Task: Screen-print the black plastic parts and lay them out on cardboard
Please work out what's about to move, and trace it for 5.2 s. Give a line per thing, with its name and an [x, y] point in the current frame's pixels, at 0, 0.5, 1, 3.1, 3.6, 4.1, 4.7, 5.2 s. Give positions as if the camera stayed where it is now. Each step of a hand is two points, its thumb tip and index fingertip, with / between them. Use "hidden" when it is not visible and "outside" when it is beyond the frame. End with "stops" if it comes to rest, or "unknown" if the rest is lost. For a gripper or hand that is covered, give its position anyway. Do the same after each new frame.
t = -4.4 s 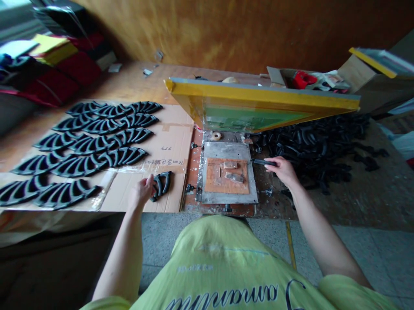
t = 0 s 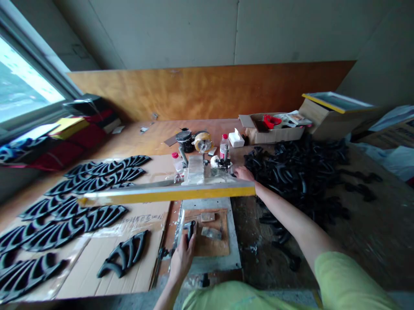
clear bottle with red cap: [178, 164] [178, 164] [178, 164] [180, 163] [172, 158] [174, 184] [180, 253] [180, 249]
white tissue: hidden hidden [236, 160] [213, 226] [224, 232] [214, 227] [216, 239] [219, 233]

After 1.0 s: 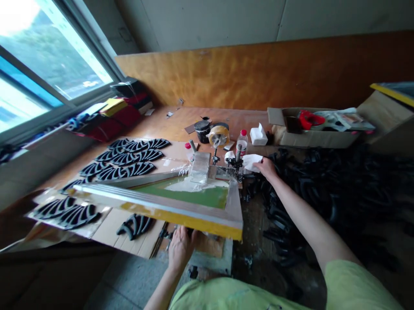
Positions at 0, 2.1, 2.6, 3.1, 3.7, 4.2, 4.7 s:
clear bottle with red cap: [190, 152] [193, 154] [186, 148] [182, 175] [171, 246] [173, 241] [168, 236]
white tissue: [252, 162] [210, 227] [219, 237] [210, 230] [209, 242] [212, 237] [206, 234]
right hand: [253, 165]/[253, 161] [212, 221]/[217, 222] [220, 233]/[226, 231] [210, 229]/[213, 225] [211, 238]/[209, 235] [215, 235]/[213, 233] [208, 231]/[207, 227]

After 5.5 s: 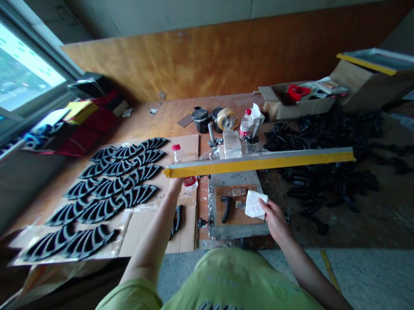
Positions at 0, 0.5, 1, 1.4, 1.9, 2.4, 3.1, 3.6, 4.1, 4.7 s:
white tissue: [256, 205] [262, 211] [262, 197] [245, 194] [239, 202] [243, 205] [259, 208] [262, 199] [267, 198] [260, 205]
curved black plastic part: [226, 208] [226, 208] [226, 208] [234, 207] [238, 216] [239, 212] [246, 213] [253, 218] [256, 217] [253, 214]
right hand: [259, 199]/[255, 200] [265, 205]/[263, 206] [263, 195]/[260, 196] [251, 197]/[244, 194] [248, 210]/[235, 205] [253, 216]/[240, 213] [257, 203]/[253, 206] [254, 196]/[255, 200] [257, 196]/[258, 199] [259, 207]/[257, 210]

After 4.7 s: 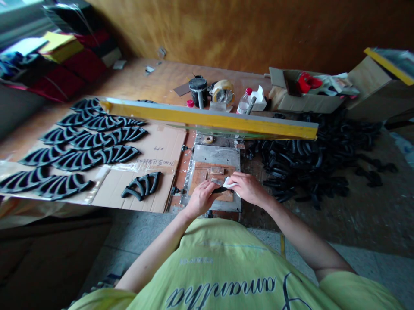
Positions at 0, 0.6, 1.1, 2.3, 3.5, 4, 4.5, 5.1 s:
white tissue: [230, 183] [238, 190] [232, 189] [256, 157] hidden hidden hidden hidden
curved black plastic part: [220, 189] [220, 187] [219, 189] [220, 186] [217, 184] [248, 170] hidden hidden
curved black plastic part: hidden hidden hidden hidden hidden [272, 172] [236, 180] [212, 177]
left hand: [220, 193]/[219, 192] [221, 192]/[218, 190] [222, 193]/[220, 189] [218, 191]/[217, 189] [216, 189]/[213, 187] [249, 177]/[250, 167] [207, 193]/[209, 192] [173, 171]/[176, 167]
right hand: [229, 185]/[227, 187] [229, 186]/[230, 187] [228, 184]/[232, 185] [255, 145]/[259, 147] unknown

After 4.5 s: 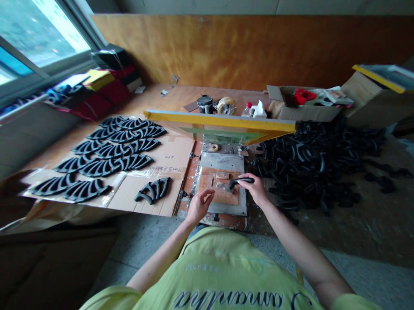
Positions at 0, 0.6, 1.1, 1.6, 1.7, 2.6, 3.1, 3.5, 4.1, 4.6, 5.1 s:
yellow-edged printing screen frame: [221, 129] [221, 129] [210, 180] [209, 182] [209, 181] [206, 181] [214, 129] stops
ink-covered squeegee: [224, 118] [224, 118] [224, 118] [208, 166] [205, 178] [210, 155] hidden hidden hidden hidden hidden
curved black plastic part: [240, 182] [217, 180] hidden hidden hidden hidden [220, 181] [193, 189] [138, 204] [135, 201] [135, 194]
left hand: [213, 194]/[215, 194] [184, 172]/[185, 170] [179, 170]/[187, 171] [193, 186]/[192, 179] [193, 186]/[193, 180] [185, 177]/[189, 174] [172, 141]/[185, 142] [197, 187]/[203, 193] [145, 198]/[153, 208] [162, 196]/[155, 192] [167, 191]/[159, 188]
right hand: [238, 180]/[239, 178] [216, 184]/[212, 180] [245, 162]/[245, 161] [220, 172]/[219, 172] [223, 182]/[220, 184] [223, 152]/[223, 141] [223, 181]/[228, 180] [206, 193]/[208, 193] [274, 178]/[275, 177] [228, 181]/[225, 178] [221, 181]/[217, 179]

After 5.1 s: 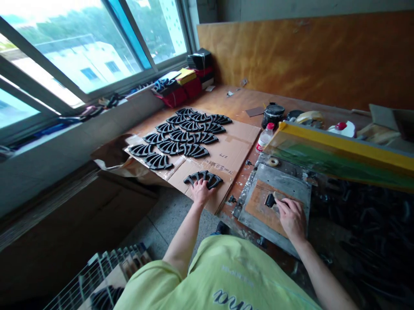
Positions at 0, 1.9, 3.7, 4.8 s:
yellow-edged printing screen frame: [336, 157] [298, 200] [337, 154] [312, 146]
curved black plastic part: [273, 201] hidden [281, 205] [225, 186]
fan-shaped bunch of black plastic parts: [204, 179] [192, 168] stops
left hand: [214, 188]/[208, 182] [255, 171]/[256, 177] [263, 139]/[272, 142] [236, 176]/[230, 176]

